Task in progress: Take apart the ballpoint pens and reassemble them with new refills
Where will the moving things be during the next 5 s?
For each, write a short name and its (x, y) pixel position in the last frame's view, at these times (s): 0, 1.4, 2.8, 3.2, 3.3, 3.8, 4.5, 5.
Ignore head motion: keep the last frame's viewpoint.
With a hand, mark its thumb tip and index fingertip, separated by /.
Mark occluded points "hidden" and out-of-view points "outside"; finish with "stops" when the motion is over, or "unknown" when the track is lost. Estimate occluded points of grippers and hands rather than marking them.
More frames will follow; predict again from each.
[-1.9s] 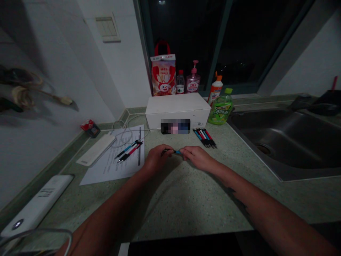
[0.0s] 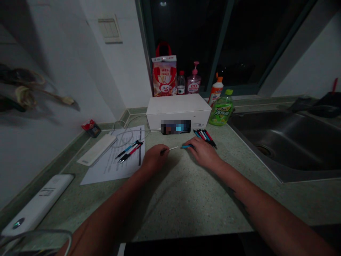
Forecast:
black pen grip section: (164, 151) (168, 154) hidden (179, 157) (177, 160) (178, 151) stops
thin white pen refill: (174, 148) (177, 151) (179, 157) hidden hidden hidden hidden (178, 157)
left hand: (167, 151)/(169, 152) (171, 153)/(173, 154) (172, 152)/(173, 148) (173, 151)/(174, 146) (176, 152)/(176, 147) (180, 154)/(176, 145) (175, 153)/(178, 154) (174, 152)/(175, 153)
right hand: (188, 147)/(185, 146) (181, 151)/(180, 150) (188, 156)/(188, 157) (175, 160)/(177, 160) (173, 164)/(176, 164) (178, 159)/(177, 155) (177, 149)/(180, 157) (179, 149)/(180, 155)

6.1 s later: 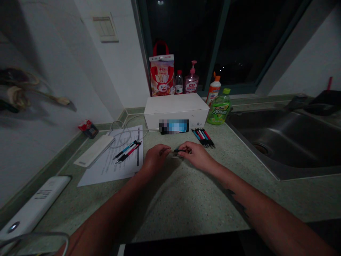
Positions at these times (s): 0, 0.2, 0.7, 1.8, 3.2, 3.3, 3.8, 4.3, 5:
black pen grip section: (180, 151) (179, 158) (180, 157) (177, 151) (178, 149) (179, 150) (175, 149) (175, 152) (177, 163)
left hand: (169, 151)/(170, 150) (165, 154)/(167, 153) (169, 156)/(172, 157) (174, 153)/(173, 152) (173, 152)/(172, 151) (173, 151)/(172, 150) (173, 151)/(172, 151) (174, 154)/(174, 154) (174, 165)/(175, 163)
right hand: (179, 153)/(178, 151) (179, 162)/(177, 159) (180, 161)/(178, 158) (179, 150)/(176, 152) (177, 152)/(177, 152) (177, 153)/(177, 149) (178, 151)/(178, 152) (179, 149)/(181, 159) (184, 155)/(184, 156)

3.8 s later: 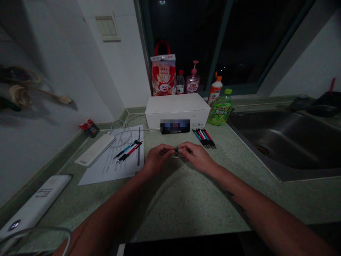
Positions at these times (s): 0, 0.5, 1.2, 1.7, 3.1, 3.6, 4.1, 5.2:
black pen grip section: (176, 149) (175, 152) (178, 163) (178, 166) stops
thin white pen refill: (177, 157) (177, 157) (177, 157) (177, 157) (177, 157) (177, 157) (178, 158) (172, 148)
left hand: (174, 151)/(173, 151) (175, 154)/(175, 154) (175, 165)/(176, 163) (172, 155)/(174, 155) (177, 156)/(178, 158) (173, 155)/(174, 157) (173, 154)/(174, 158) (163, 146)/(165, 148)
right hand: (179, 151)/(179, 152) (180, 150)/(182, 159) (184, 155)/(185, 156) (186, 157)/(185, 158) (185, 151)/(183, 150) (186, 153)/(185, 153) (185, 154)/(183, 154) (189, 149)/(188, 147)

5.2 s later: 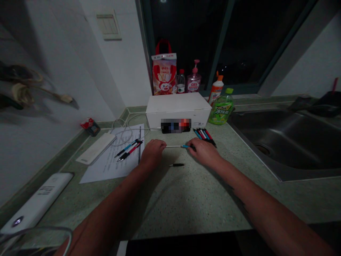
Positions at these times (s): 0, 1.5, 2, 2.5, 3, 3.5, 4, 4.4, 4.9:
blue ballpoint pen barrel: (188, 146) (184, 147) (184, 148) (181, 151) (179, 153) (181, 153) (181, 148) stops
black pen grip section: (177, 165) (162, 144) (164, 146) (168, 150) (168, 152) (170, 152) (174, 148) stops
left hand: (163, 145)/(165, 147) (164, 144)/(166, 142) (166, 145)/(169, 145) (172, 151)/(174, 150) (173, 155)/(175, 152) (173, 154)/(175, 152) (172, 149)/(172, 149) stops
right hand: (189, 148)/(189, 147) (186, 151)/(179, 145) (187, 152)/(178, 147) (182, 154)/(175, 150) (180, 154)/(177, 152) (178, 157)/(178, 152) (182, 149)/(182, 150) stops

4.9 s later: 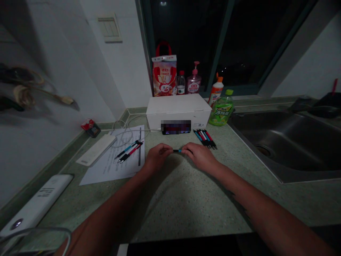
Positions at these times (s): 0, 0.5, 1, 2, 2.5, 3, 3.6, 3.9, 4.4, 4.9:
blue ballpoint pen barrel: (181, 151) (181, 151) (183, 146) (186, 145) (216, 131) (213, 134) (213, 137) stops
black pen grip section: (175, 151) (175, 151) (174, 148) (181, 155) hidden hidden hidden (218, 146) stops
red ballpoint pen barrel: (133, 150) (133, 150) (133, 150) (133, 150) (133, 150) (137, 150) (142, 150) (171, 151) (179, 148) (179, 152)
black pen grip section: (124, 158) (124, 158) (124, 158) (124, 158) (124, 158) (124, 158) (143, 154) (152, 152) (168, 148) (168, 152)
left hand: (171, 150)/(171, 150) (172, 150)/(172, 151) (171, 149)/(170, 148) (180, 161)/(177, 160) (172, 152)/(172, 150) (145, 143)/(145, 141) (139, 151)/(140, 150) (165, 156)/(168, 154) (169, 150)/(171, 149) (172, 150)/(173, 155)
right hand: (182, 151)/(182, 152) (182, 151)/(182, 153) (186, 144)/(186, 141) (183, 145)/(185, 131) (213, 133)/(214, 128) (211, 135)/(212, 131) (197, 138)/(195, 134) (177, 156)/(174, 148) (186, 148)/(184, 152) (182, 152)/(182, 156)

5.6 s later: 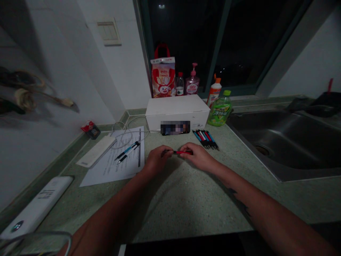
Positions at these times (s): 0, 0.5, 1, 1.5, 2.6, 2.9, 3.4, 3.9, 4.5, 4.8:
red ballpoint pen barrel: (181, 152) (181, 152) (180, 155) (181, 155) (186, 154) (190, 152) (185, 152) stops
black pen grip section: (169, 151) (169, 152) (169, 156) (169, 156) (160, 149) (160, 149) (164, 151) (170, 155) (165, 153) (167, 155)
thin white pen refill: hidden hidden hidden hidden (170, 145) (170, 145) (175, 148) (178, 155) (180, 151) (183, 162)
left hand: (171, 152)/(172, 152) (171, 151)/(172, 153) (174, 156)/(176, 155) (173, 157)/(175, 156) (164, 148)/(166, 148) (165, 148)/(166, 148) (168, 151)/(170, 152) (174, 157)/(177, 153) (170, 153)/(172, 153) (170, 155)/(172, 156)
right hand: (181, 154)/(179, 152) (181, 154)/(181, 155) (179, 157)/(177, 154) (181, 156)/(178, 155) (185, 155)/(182, 156) (194, 152)/(186, 155) (185, 152)/(183, 151) (182, 155)/(182, 155) (189, 150)/(187, 152) (192, 157)/(190, 159)

